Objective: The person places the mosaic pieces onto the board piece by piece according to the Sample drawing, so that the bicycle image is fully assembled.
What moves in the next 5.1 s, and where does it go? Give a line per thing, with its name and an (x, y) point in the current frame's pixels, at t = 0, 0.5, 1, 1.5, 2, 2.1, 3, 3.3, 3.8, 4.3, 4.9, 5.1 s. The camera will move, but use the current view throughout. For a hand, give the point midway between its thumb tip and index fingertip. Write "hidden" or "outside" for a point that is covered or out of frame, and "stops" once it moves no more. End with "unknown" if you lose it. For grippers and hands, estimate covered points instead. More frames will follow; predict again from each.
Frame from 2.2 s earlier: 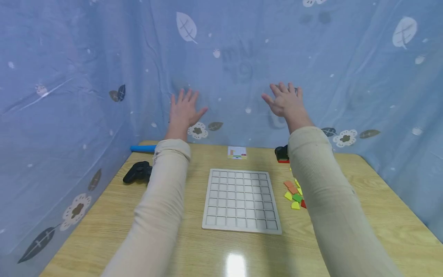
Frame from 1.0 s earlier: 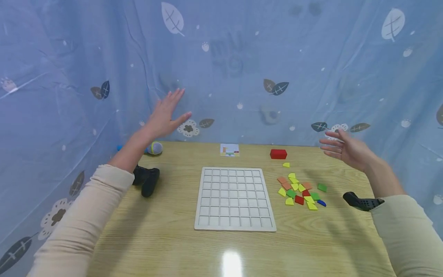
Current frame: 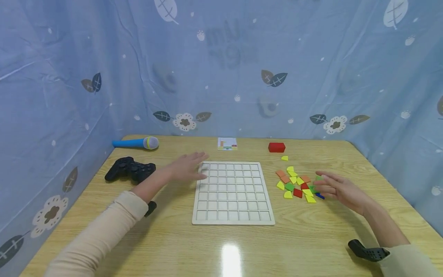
yellow mosaic piece: (310, 199) (310, 199) (307, 200) (308, 201) (304, 195) (301, 192) (269, 182) (259, 179) (238, 178) (226, 179) (222, 182) (223, 182)
left hand: (208, 166) (209, 180) unknown
right hand: (321, 176) (316, 187) (308, 197) (307, 198) (304, 198) (302, 197) (271, 183) (260, 180) (240, 179) (226, 179) stops

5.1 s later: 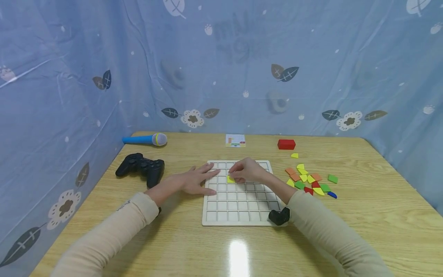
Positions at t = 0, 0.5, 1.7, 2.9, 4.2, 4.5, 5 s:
orange square mosaic piece: (316, 176) (316, 176) (316, 176) (316, 176) (315, 171) (308, 169) (289, 171)
right hand: (231, 176) (242, 171) (305, 156) (318, 171) (316, 169) (310, 167) (294, 170)

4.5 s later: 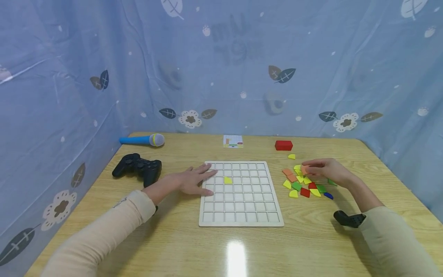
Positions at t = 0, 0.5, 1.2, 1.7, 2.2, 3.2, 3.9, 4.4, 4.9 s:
orange square mosaic piece: (305, 170) (286, 171) (259, 177) (237, 183) (228, 179) (220, 180) stops
right hand: (307, 167) (291, 171) (261, 176) (239, 181) (229, 177) (220, 175) (239, 171) (261, 167) (280, 164)

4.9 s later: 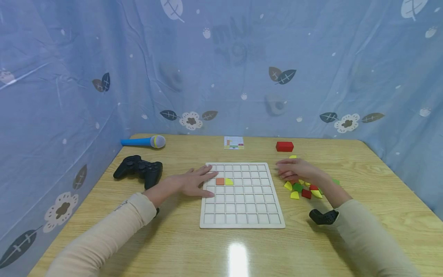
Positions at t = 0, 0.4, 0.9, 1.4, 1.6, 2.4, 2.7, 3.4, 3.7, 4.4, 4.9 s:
orange square mosaic piece: (293, 179) (293, 179) (293, 179) (293, 178) (292, 178) (287, 177) (287, 179) (291, 179) (291, 176) (272, 174) (253, 181)
right hand: (280, 165) (292, 164) (297, 170) (295, 176) (293, 177) (287, 176) (286, 178) (287, 177) (290, 176) (275, 173) (256, 180)

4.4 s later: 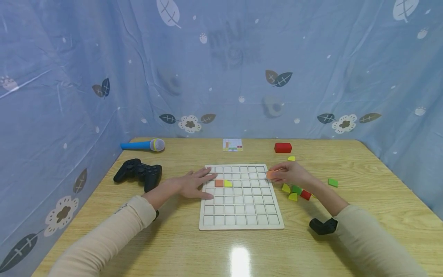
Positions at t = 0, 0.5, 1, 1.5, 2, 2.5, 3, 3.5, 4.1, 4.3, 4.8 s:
orange square mosaic piece: (271, 175) (252, 182) (234, 187) (223, 189) (219, 190) stops
right hand: (273, 174) (254, 181) (236, 185) (224, 187) (221, 189) (220, 186) (234, 186) (259, 181) (278, 172) (283, 168) (289, 162)

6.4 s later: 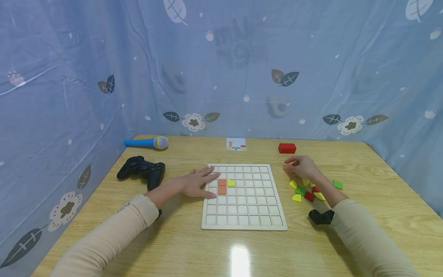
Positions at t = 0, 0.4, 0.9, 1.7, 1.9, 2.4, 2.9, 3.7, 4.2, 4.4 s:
orange square mosaic piece: (288, 166) (282, 169) (268, 178) (244, 190) (237, 193) (225, 198) stops
right hand: (287, 167) (283, 167) (271, 177) (246, 189) (240, 191) (228, 197) (224, 198) (234, 192) (256, 187) (264, 186)

